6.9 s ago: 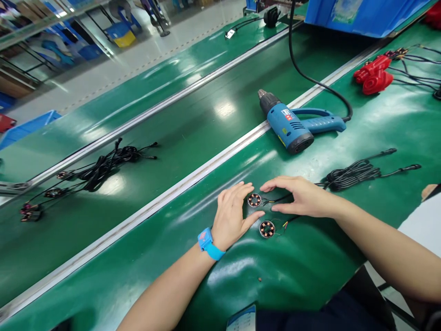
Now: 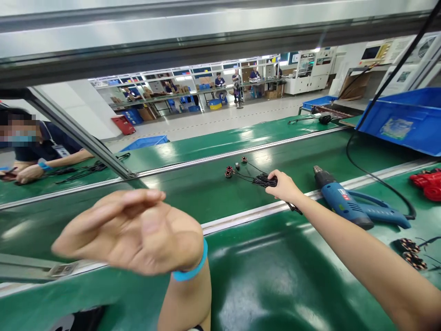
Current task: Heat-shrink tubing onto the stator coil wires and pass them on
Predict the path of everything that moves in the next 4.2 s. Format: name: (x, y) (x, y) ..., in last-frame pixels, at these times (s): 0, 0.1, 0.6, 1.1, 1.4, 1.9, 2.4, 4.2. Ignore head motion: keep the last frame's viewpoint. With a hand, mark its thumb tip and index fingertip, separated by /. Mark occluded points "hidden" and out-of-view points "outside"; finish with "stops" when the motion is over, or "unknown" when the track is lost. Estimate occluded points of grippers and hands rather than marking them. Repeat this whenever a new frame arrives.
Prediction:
copper stator with black cable: hidden hidden hidden hidden hidden (264, 251) (266, 251) (275, 262)
red-wound stator with black cable: (229, 173) (231, 173) hidden hidden hidden (268, 243) (269, 240) (275, 246)
copper stator with black cable: (237, 166) (238, 167) (251, 174) (266, 181) (276, 187) (292, 193) hidden (277, 234)
copper stator with black cable: (245, 160) (247, 160) (272, 173) (286, 174) (289, 180) (301, 189) (300, 187) (297, 219)
left hand: (168, 198)/(132, 186) (196, 178)/(177, 167) (255, 192)/(260, 181) (274, 184)/(272, 178) (269, 191)/(269, 192) (288, 243)/(287, 209) (296, 191)/(296, 187) (283, 259)/(283, 239)
right hand: (269, 189)/(269, 180) (273, 193)/(274, 183) (315, 230)/(312, 217) (325, 237)/(325, 225) (349, 251)/(348, 237) (373, 291)/(370, 272) (385, 304)/(379, 281) outside

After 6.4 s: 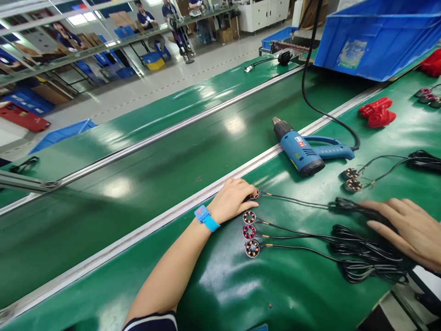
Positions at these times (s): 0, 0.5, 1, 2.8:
copper stator with black cable: (254, 193) (256, 197) (254, 200) (249, 210)
left hand: (260, 204)/(255, 197) (263, 201)/(258, 200) (261, 193)/(259, 196) (257, 261)/(250, 225)
right hand: (369, 227)/(359, 205) (273, 207)/(270, 197) (270, 198)/(269, 200) (368, 212)/(366, 190)

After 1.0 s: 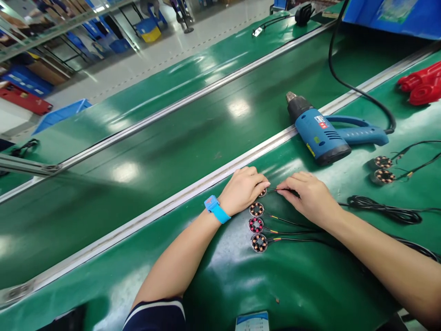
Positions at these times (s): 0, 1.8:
copper stator with black cable: (262, 191) (257, 203)
left hand: (270, 184)/(268, 186) (265, 260)/(258, 219)
right hand: (280, 189)/(279, 192) (408, 212)/(405, 184)

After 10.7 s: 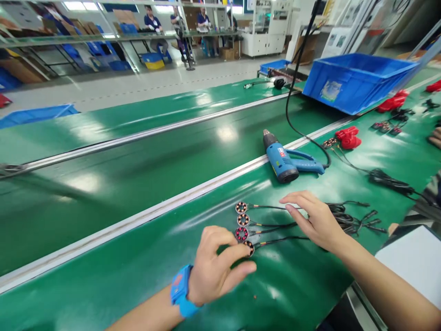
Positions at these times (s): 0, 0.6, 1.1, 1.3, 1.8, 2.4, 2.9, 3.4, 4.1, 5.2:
copper stator with black cable: (248, 248) (245, 253) (250, 256) (249, 262) (249, 275) stops
red-wound stator with black cable: (241, 234) (241, 234) (241, 234) (241, 234) (246, 234) (244, 250) (246, 272) stops
copper stator with black cable: (243, 220) (243, 220) (243, 220) (243, 220) (243, 220) (243, 220) (243, 220) (239, 233) (242, 240) (240, 246)
left hand: (248, 260)/(244, 247) (251, 263)/(247, 260) (254, 268)/(252, 262) (255, 272)/(252, 262) (245, 250)/(245, 238) (250, 255)/(245, 248) (252, 262)/(246, 238) (247, 243)/(241, 237) (249, 246)/(244, 236) (246, 239)/(242, 216)
right hand: (290, 205)/(281, 203) (259, 244)/(254, 247) (259, 248)/(261, 256) (259, 258)/(254, 256) (263, 251)/(256, 236) (257, 245)/(256, 252) (263, 230)/(252, 230) (258, 235)/(249, 224) (256, 240)/(255, 240) (266, 235)/(258, 215)

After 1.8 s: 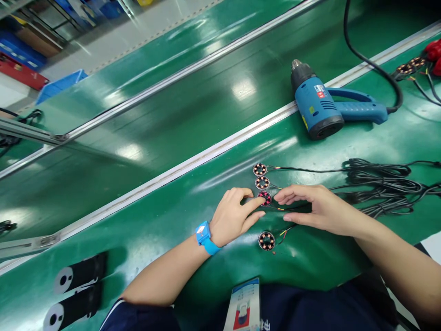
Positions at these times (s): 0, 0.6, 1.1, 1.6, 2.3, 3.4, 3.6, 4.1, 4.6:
red-wound stator with black cable: (265, 199) (262, 214) (264, 233) stops
copper stator with black cable: (262, 183) (262, 183) (262, 183) (257, 197) (260, 204) (257, 209) stops
copper stator with black cable: (260, 169) (260, 169) (260, 169) (260, 169) (260, 169) (260, 169) (260, 169) (257, 174) (260, 179)
left hand: (263, 213)/(263, 201) (269, 219)/(263, 212) (271, 226)/(264, 202) (265, 206)/(258, 200) (267, 210)/(262, 200) (265, 204)/(260, 180) (267, 182)/(260, 153) (263, 181)/(263, 162) (265, 185)/(265, 171)
right hand: (283, 217)/(276, 201) (277, 210)/(276, 217) (285, 196)/(271, 195) (279, 199)/(268, 188) (276, 205)/(275, 205) (289, 200)/(279, 179) (281, 184)/(270, 163) (273, 171)/(272, 176) (277, 166)/(274, 175)

